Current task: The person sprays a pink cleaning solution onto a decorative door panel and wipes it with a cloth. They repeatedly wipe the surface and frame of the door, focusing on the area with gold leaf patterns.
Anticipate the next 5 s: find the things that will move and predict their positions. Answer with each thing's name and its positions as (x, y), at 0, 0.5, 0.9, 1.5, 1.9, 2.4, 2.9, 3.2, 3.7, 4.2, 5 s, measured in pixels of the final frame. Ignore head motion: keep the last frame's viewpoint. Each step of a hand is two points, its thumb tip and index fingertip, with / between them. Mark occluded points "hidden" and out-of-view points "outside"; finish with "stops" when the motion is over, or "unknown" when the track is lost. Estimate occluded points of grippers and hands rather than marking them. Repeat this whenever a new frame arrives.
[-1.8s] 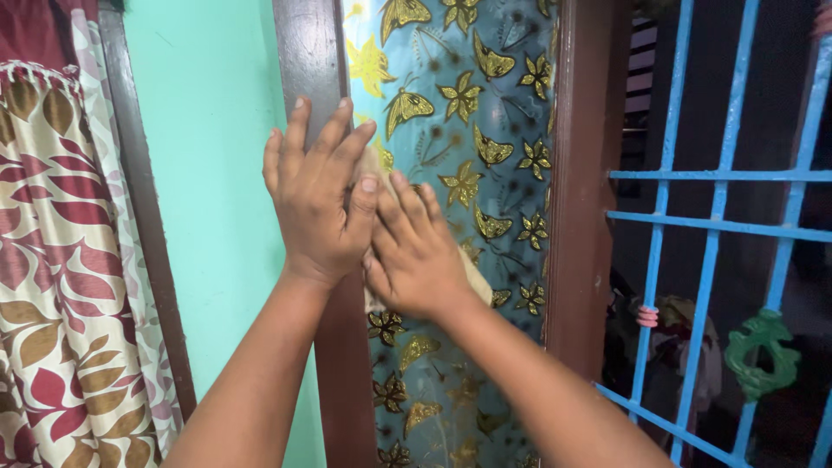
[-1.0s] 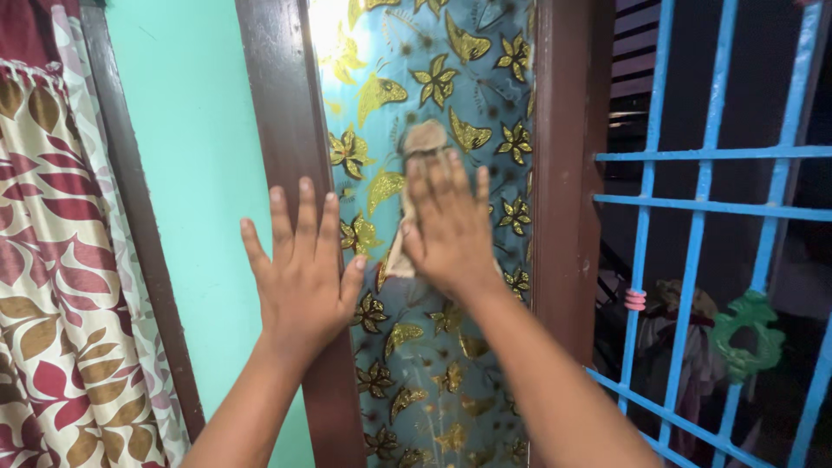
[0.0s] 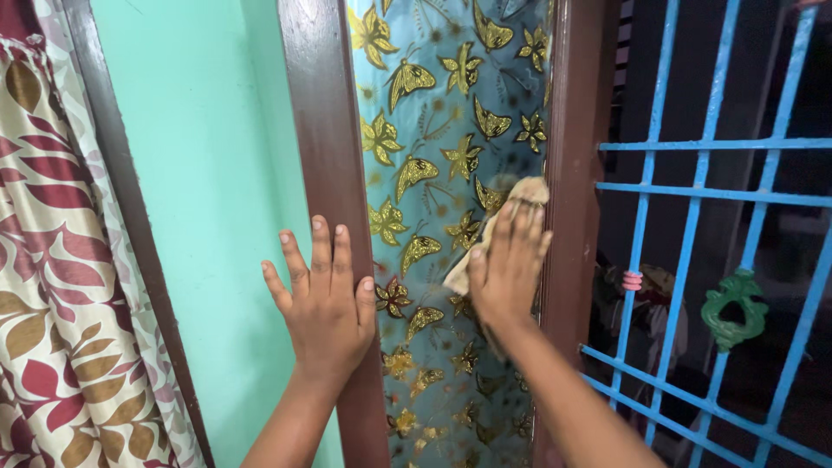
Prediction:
beige cleaning cloth: (504, 247) (414, 270) (439, 179) (530, 133) (448, 201) (458, 326) (533, 196) (533, 116) (514, 32) (409, 48) (440, 290)
left hand: (367, 279)/(340, 230) (368, 287)/(338, 231) (368, 289)/(339, 235) (370, 290)/(342, 240) (370, 284)/(343, 236) (377, 289)/(349, 237) (374, 263)/(346, 228) (394, 178)/(366, 117) (409, 164)/(357, 85) (391, 156)/(332, 88) (394, 184)/(352, 122)
right hand: (477, 245)/(512, 201) (387, 288)/(401, 228) (413, 191)/(432, 126) (507, 126)/(540, 69) (415, 212)/(417, 147) (432, 344)/(418, 299) (511, 203)/(525, 148) (509, 99)/(542, 38) (480, 33)/outside (363, 63)/outside (396, 315)/(386, 261)

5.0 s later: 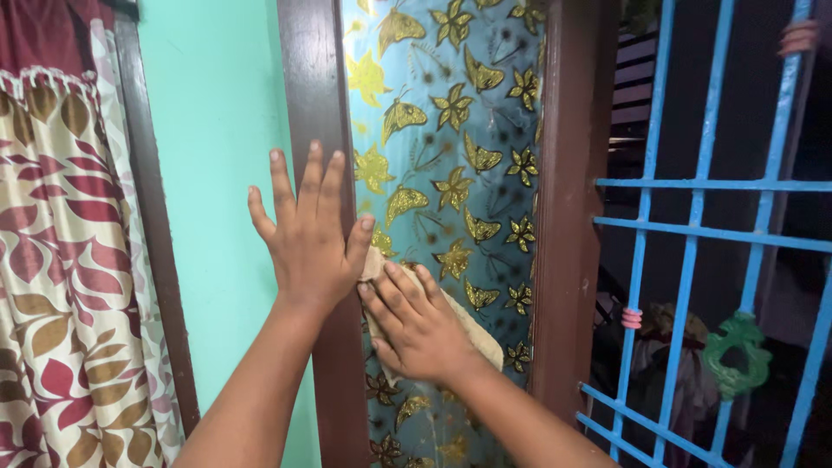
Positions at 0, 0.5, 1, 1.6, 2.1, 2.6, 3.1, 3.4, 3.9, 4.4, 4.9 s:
beige cleaning cloth: (419, 316) (449, 154) (516, 135) (458, 251) (413, 343) (469, 346) (516, 284) (516, 326) (516, 407) (505, 431) (419, 411)
left hand: (371, 213)/(335, 155) (369, 227)/(343, 175) (356, 244)/(325, 192) (356, 257)/(318, 206) (353, 289)/(313, 244) (357, 301)/(316, 254) (359, 301)/(315, 255) (359, 304)/(315, 260) (356, 387)/(319, 349) (353, 415)/(319, 378) (346, 423)/(305, 390)
right hand: (375, 338)/(367, 285) (406, 158)/(429, 86) (480, 125)/(517, 71) (420, 253)/(436, 198) (369, 366)/(368, 312) (431, 354)/(443, 302) (475, 282)/(521, 240) (474, 325)/(516, 283) (474, 413)/(504, 367) (463, 439)/(491, 394) (371, 456)/(381, 394)

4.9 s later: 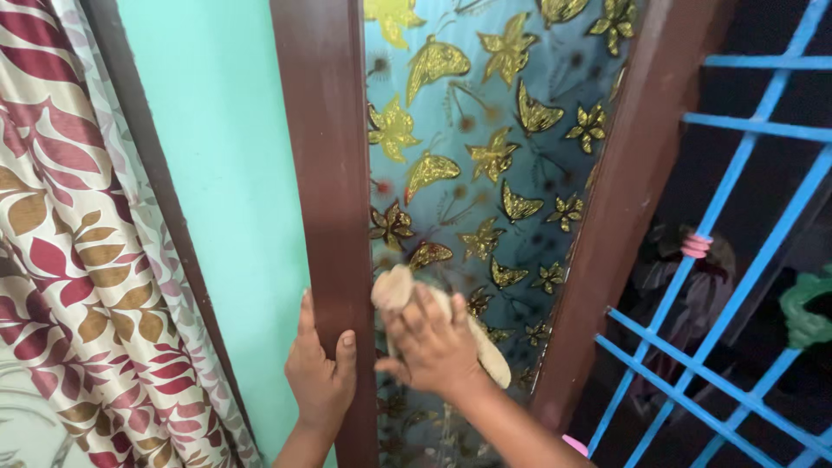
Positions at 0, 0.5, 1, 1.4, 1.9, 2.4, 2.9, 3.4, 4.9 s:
beige cleaning cloth: (429, 325) (417, 384) (514, 339) (517, 381) (420, 398) (407, 444) (469, 402) (518, 381) (425, 459)
left hand: (349, 332)/(305, 294) (342, 333)/(304, 295) (339, 337)/(310, 303) (338, 342)/(317, 315) (339, 342)/(321, 321) (342, 350)/(324, 337) (341, 357)/(326, 358) (339, 368)/(331, 364) (339, 405)/(339, 382)
right hand: (375, 364)/(389, 305) (368, 419)/(374, 371) (478, 346)/(510, 306) (488, 377)/(525, 347) (374, 413)/(400, 370) outside/(371, 426) (444, 402)/(466, 375) (484, 373)/(530, 347) outside/(373, 458)

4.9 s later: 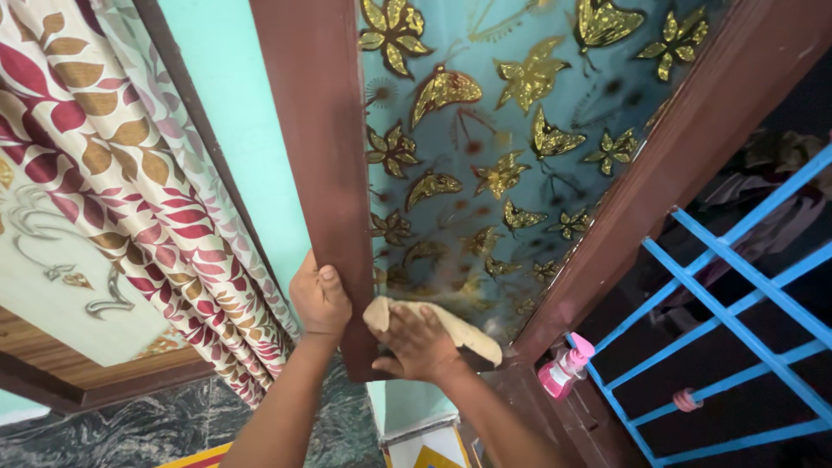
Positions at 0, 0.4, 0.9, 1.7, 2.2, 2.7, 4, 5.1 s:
beige cleaning cloth: (426, 328) (419, 357) (450, 369) (507, 256) (455, 339) (470, 355) (481, 349) (491, 354)
right hand: (376, 362)/(375, 318) (384, 385)/(373, 353) (423, 392)/(407, 372) (489, 268)/(479, 254) (428, 350)/(419, 346) (457, 368)/(448, 361) (470, 355)/(470, 345) (485, 368)/(482, 354)

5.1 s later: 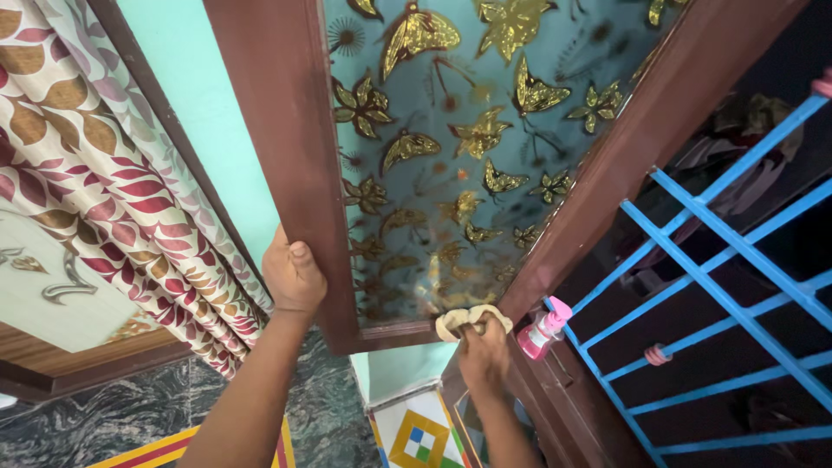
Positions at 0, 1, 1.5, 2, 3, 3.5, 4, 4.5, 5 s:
beige cleaning cloth: (472, 322) (437, 334) (443, 334) (364, 346) (406, 291) (407, 329) (460, 290) (492, 222) (422, 322)
right hand: (467, 337)/(464, 323) (409, 355)/(415, 345) (409, 345)/(419, 342) (364, 352)/(373, 358) (364, 298)/(355, 294) (390, 345)/(377, 337) (470, 303)/(462, 290) (457, 230)/(458, 216) (402, 325)/(406, 318)

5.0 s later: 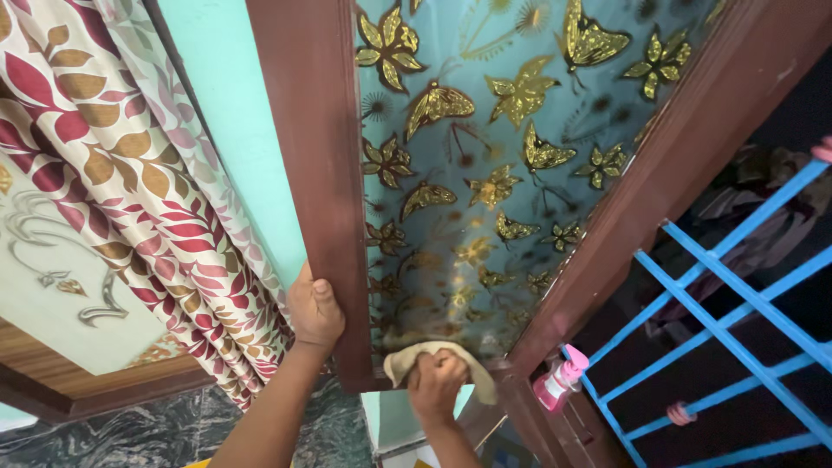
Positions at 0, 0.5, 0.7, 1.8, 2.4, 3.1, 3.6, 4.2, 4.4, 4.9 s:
beige cleaning cloth: (438, 364) (412, 375) (510, 290) (488, 365) (426, 373) (345, 233) (344, 262) (359, 331) (358, 329) (368, 334)
left hand: (320, 279)/(332, 246) (324, 277)/(329, 245) (324, 277)/(330, 248) (322, 279)/(335, 248) (319, 279)/(331, 245) (320, 278)/(329, 272) (323, 288)/(341, 279) (312, 340)/(295, 328) (329, 339)/(309, 323) (334, 333)/(322, 317)
right hand: (418, 366)/(422, 359) (427, 378)/(421, 369) (533, 317)/(524, 299) (463, 372)/(468, 359) (392, 388)/(391, 370) (373, 272)/(355, 242) (304, 287)/(311, 272) (324, 353)/(322, 341) (331, 359)/(330, 344) (352, 347)/(371, 328)

